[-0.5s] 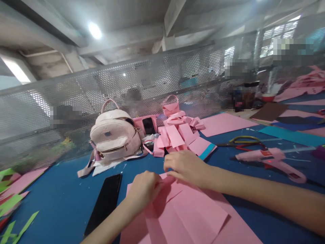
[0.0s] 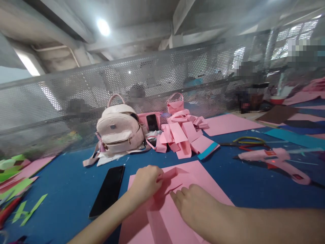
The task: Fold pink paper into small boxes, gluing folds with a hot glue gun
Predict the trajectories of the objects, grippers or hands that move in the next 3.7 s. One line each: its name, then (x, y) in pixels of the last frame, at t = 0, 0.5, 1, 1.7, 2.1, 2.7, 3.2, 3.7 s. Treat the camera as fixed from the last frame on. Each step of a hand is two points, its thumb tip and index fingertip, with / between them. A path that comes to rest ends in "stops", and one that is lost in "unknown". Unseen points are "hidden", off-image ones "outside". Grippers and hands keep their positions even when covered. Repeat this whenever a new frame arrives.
folded pink paper box: (173, 211) (179, 213) (185, 216) (186, 217) (184, 216) (182, 216) (181, 219) (184, 219)
left hand: (156, 179)/(157, 183) (158, 180)/(158, 184) (166, 179)/(162, 189) (166, 184)/(161, 186) (161, 185)/(160, 184) (160, 186)/(160, 185) (166, 186)/(164, 186) (154, 189)/(157, 192)
right hand: (188, 209)/(176, 208) (184, 183)/(177, 187) (178, 180)/(178, 182) (176, 183)/(177, 185) (176, 182)/(176, 183) (182, 183)/(181, 181) (178, 185)/(179, 182) (190, 185)/(186, 187)

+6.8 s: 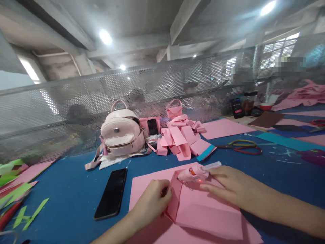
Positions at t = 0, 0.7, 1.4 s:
pink hot glue gun: (199, 175) (198, 178) (198, 192)
left hand: (170, 188)/(168, 199) (169, 186)/(170, 196) (170, 181)/(169, 192)
right hand: (200, 183)/(196, 183) (203, 190)/(198, 191) (205, 203)/(193, 203)

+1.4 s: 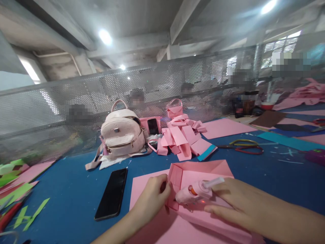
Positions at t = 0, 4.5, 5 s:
pink hot glue gun: (199, 193) hidden (202, 187)

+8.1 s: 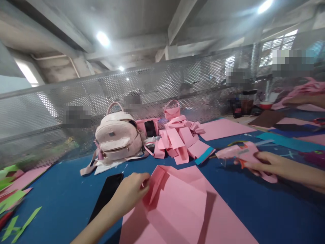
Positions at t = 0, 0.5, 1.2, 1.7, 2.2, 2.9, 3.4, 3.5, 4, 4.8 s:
folded pink paper box: (177, 203) (182, 200) (179, 225) (176, 220) (178, 221) (179, 222) (179, 223) (181, 223) (183, 225) (186, 223)
pink hot glue gun: (245, 154) (259, 159) (261, 164) stops
left hand: (145, 183)/(144, 191) (158, 179)/(160, 185) (154, 192)/(157, 191) (152, 192)/(154, 191) (148, 192)/(151, 191) (147, 194)/(152, 192) (148, 193)/(153, 194) (150, 193)/(153, 194) (152, 191)/(156, 194) (165, 212)/(168, 205)
right hand: (244, 149)/(251, 171) (256, 157)/(259, 169) (180, 181)/(173, 177) (174, 189)/(170, 185) (177, 185)/(173, 185) (179, 183)/(175, 184) (176, 186)/(172, 185) (174, 186)/(171, 185) (173, 188)/(170, 188) (171, 189)/(170, 188)

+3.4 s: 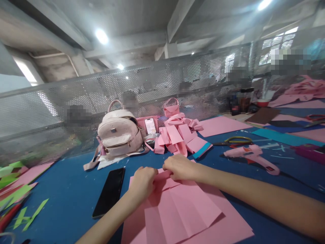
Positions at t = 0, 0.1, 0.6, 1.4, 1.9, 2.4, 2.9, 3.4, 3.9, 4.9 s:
left hand: (150, 181)/(154, 182) (151, 181)/(154, 182) (154, 179)/(157, 182) (165, 196)/(168, 191) (163, 196)/(165, 197) (168, 199)/(171, 190) (168, 201)/(170, 194) (164, 197)/(166, 191) (167, 204)/(169, 202) (171, 206)/(173, 203)
right hand: (175, 174)/(171, 174) (173, 174)/(170, 174) (172, 176)/(170, 177) stops

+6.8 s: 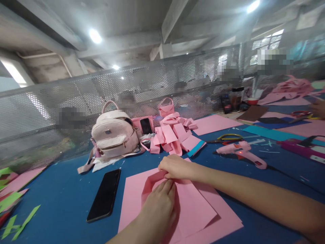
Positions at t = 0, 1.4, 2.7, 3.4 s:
left hand: (171, 202)/(176, 184) (169, 200)/(171, 182) (173, 208)/(180, 185) (159, 202)/(164, 183)

